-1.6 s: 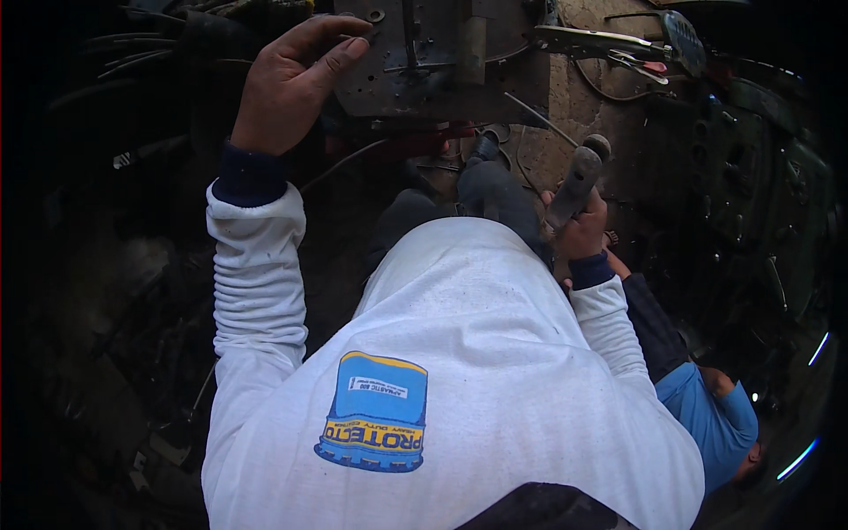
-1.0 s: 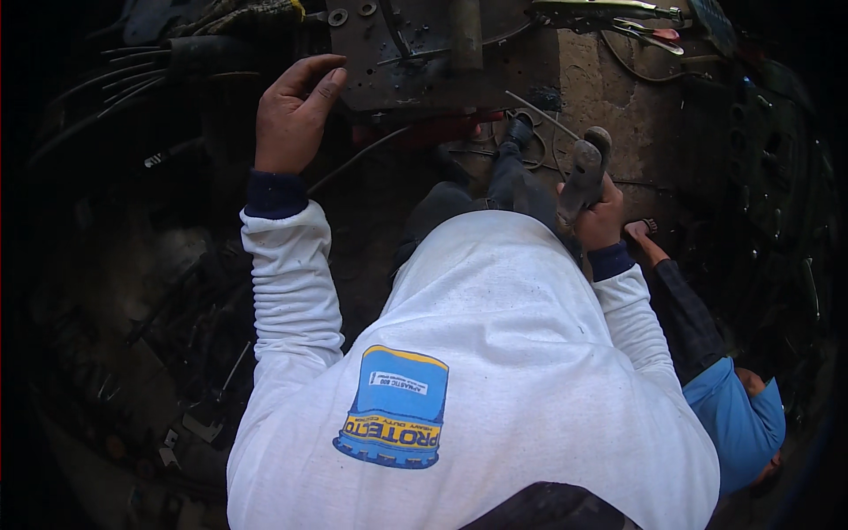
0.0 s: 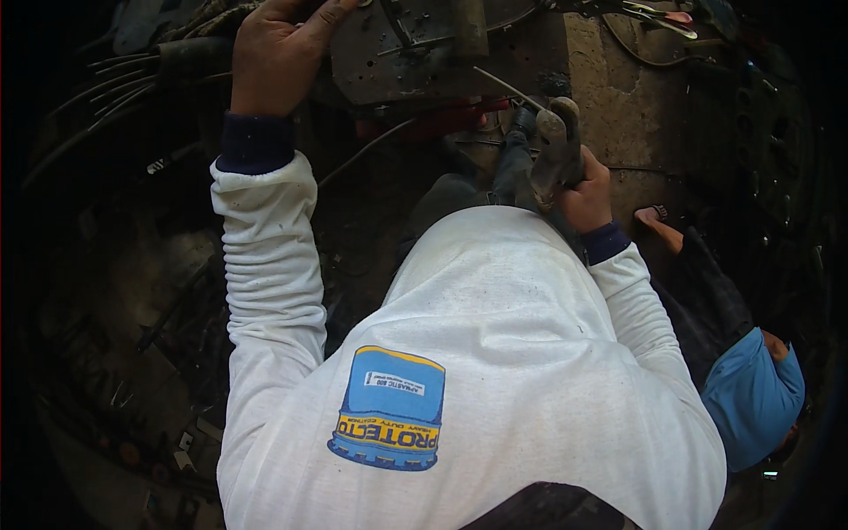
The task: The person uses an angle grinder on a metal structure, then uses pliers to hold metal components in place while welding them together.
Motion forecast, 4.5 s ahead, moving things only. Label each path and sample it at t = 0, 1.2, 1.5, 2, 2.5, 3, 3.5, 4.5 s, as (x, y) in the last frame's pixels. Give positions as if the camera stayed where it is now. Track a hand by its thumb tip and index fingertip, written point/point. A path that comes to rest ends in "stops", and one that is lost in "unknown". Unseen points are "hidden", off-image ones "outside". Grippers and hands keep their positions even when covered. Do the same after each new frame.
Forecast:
welding electrode holder with electrode: (556, 152) (550, 143) (548, 140) (542, 132) (553, 107) (553, 106) (554, 109) (561, 109)
left hand: outside outside outside outside outside outside outside (418, 43)/(395, 35)
right hand: (546, 177)/(556, 157) (545, 166)/(552, 146) (543, 165)/(551, 145) (539, 160)/(545, 137) (547, 157)/(547, 124) (545, 156)/(544, 128) (535, 153)/(543, 127) (543, 150)/(551, 124)

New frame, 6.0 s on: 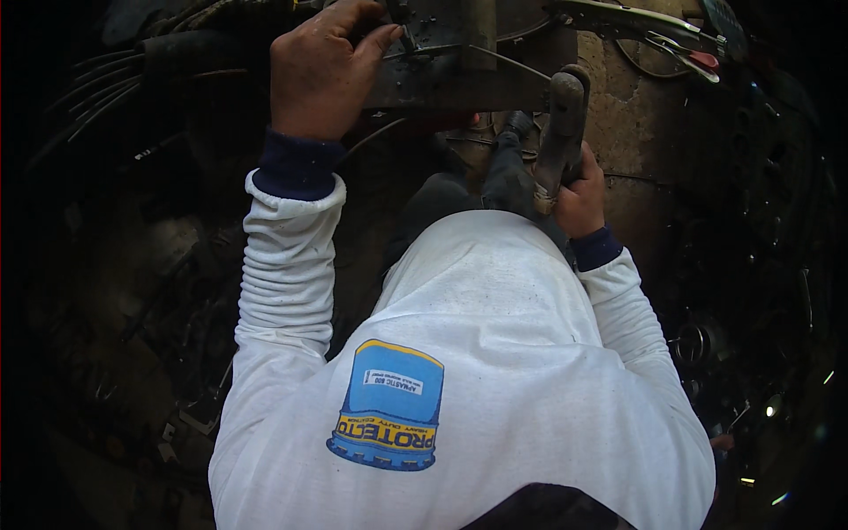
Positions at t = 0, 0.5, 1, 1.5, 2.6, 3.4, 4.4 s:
welding electrode holder with electrode: (560, 132) (547, 124) (524, 117) (522, 116) (521, 115) (523, 116) (532, 116)
left hand: (399, 27)/(382, 11) (399, 26)/(380, 13) (397, 27)/(382, 15) (396, 26)/(384, 15) (398, 27)/(385, 15) (404, 24)/(391, 16) (405, 45)/(398, 17)
right hand: (544, 171)/(551, 145) (543, 172)/(545, 140) (532, 170)/(533, 134) (530, 170)/(531, 132) (530, 169)/(532, 131) (531, 168)/(533, 134) (537, 168)/(539, 134)

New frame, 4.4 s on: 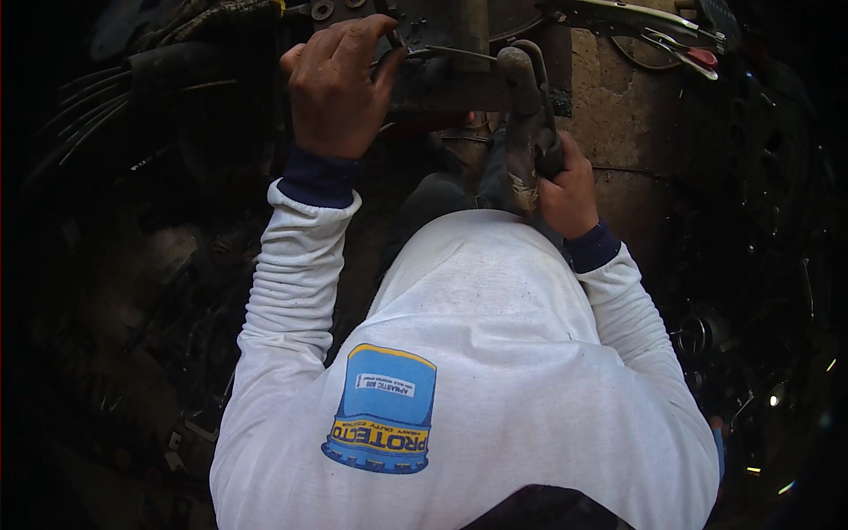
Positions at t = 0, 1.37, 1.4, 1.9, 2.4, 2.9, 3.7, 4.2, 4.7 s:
curved dark metal rod: (394, 32) (389, 33) (389, 33) (391, 31) (398, 32) (403, 43) stops
left hand: (399, 50)/(391, 22) (392, 55)/(388, 20) (393, 55)/(388, 19) (391, 50)/(388, 19) (391, 38)/(392, 18) (406, 26)/(406, 16) stops

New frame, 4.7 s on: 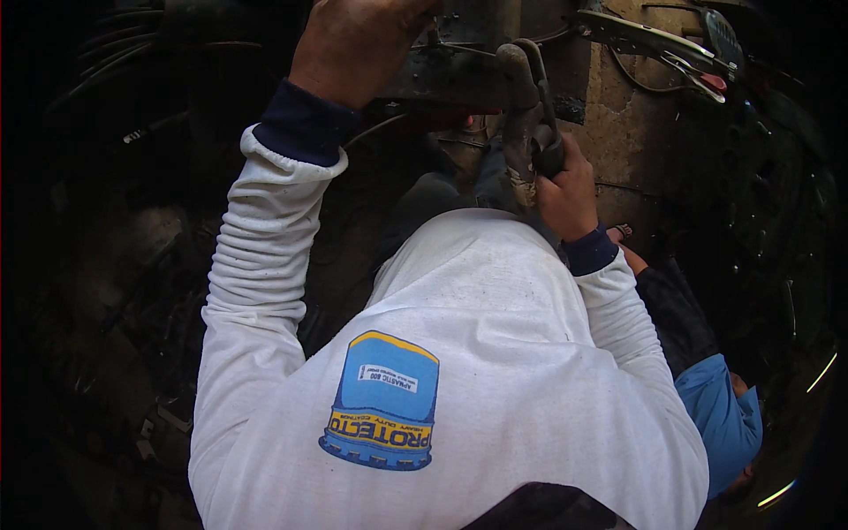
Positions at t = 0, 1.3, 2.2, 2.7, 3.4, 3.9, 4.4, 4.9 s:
welding electrode holder with electrode: (527, 113) (611, 193) (622, 177) (616, 175) (599, 162) (621, 162) (615, 155) (639, 168)
curved dark metal rod: (433, 29) (424, 30) outside (422, 11) (399, 17) (393, 12) (401, 11) outside
left hand: (436, 10)/(435, 6) (418, 20)/(425, 4) (423, 18)/(427, 8) (420, 13)/(426, 5) (391, 7)/outside outside outside outside
right hand: (534, 167)/(540, 132) (604, 238)/(623, 215) (618, 237)/(636, 210) (612, 239)/(634, 209) (604, 217)/(622, 195) (618, 207)/(642, 177) (612, 200)/(643, 168) (615, 202)/(643, 175)

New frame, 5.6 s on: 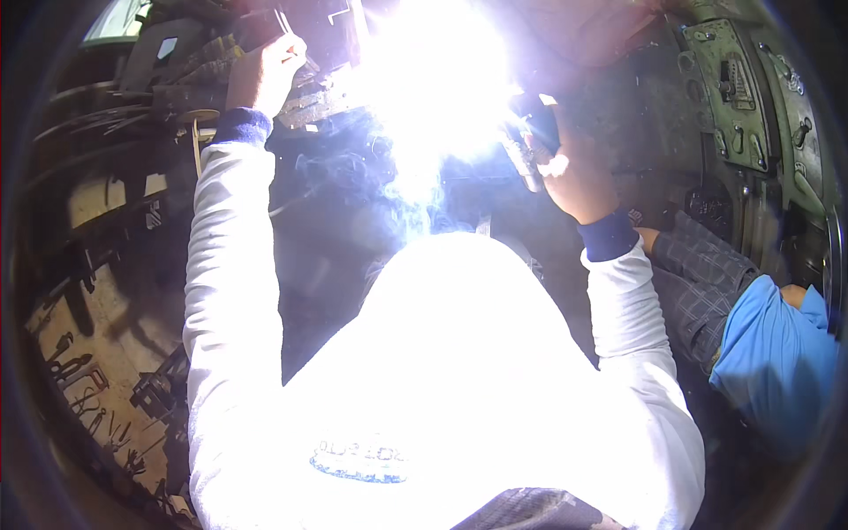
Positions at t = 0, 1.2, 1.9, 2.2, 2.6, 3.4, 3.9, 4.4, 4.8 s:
welding electrode holder with electrode: (523, 119) (405, 99) (411, 108) (412, 108) (417, 100) (415, 101) (413, 105) (413, 105) (456, 89)
curved dark metal rod: (285, 26) (308, 61) (316, 68) (314, 68) stops
left hand: (299, 58)/(295, 47) (306, 49)/(305, 37) (316, 54)/(313, 44) (312, 53)/(310, 43) (300, 47)/(300, 48) (304, 48)/(302, 49) stops
right hand: (529, 138)/(542, 99) (418, 147)/(425, 116) (422, 153)/(431, 124) (423, 155)/(430, 125) (426, 149)/(430, 120) (427, 149)/(433, 121) (427, 151)/(433, 123) (426, 151)/(433, 123) (447, 145)/(448, 121)

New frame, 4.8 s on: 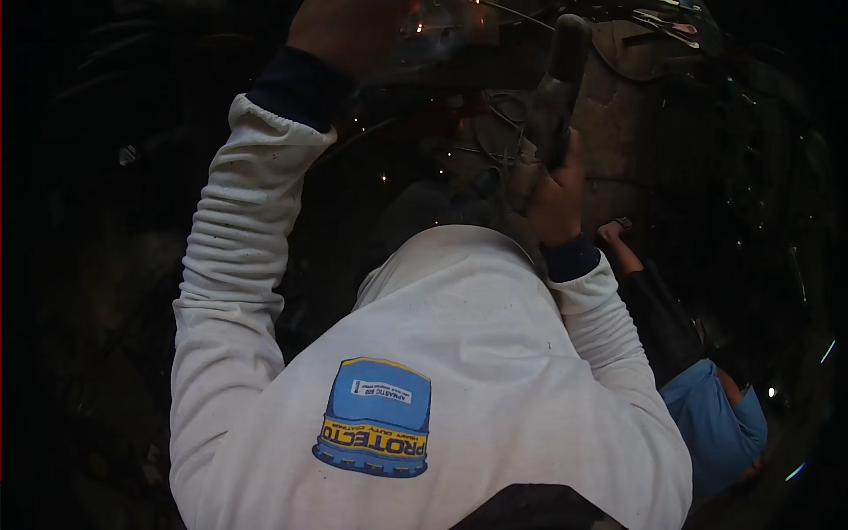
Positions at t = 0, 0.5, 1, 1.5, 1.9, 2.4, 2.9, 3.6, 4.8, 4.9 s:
welding electrode holder with electrode: (555, 95) (510, 91) (504, 91) (503, 92) (502, 93) (544, 91) (538, 100) (553, 116) (577, 143) (579, 144)
curved dark metal rod: (413, 14) (412, 11) (412, 10) (412, 11) (409, 9) (411, 8) (413, 8) (417, 11) outside outside
right hand: (526, 149)/(535, 124) (504, 147)/(515, 122) (501, 145)/(512, 119) (501, 145)/(511, 119) (500, 146)/(511, 119) (516, 140)/(523, 120) (521, 150)/(526, 127) (533, 166)/(540, 139) (551, 180)/(559, 163) (552, 181)/(560, 165)

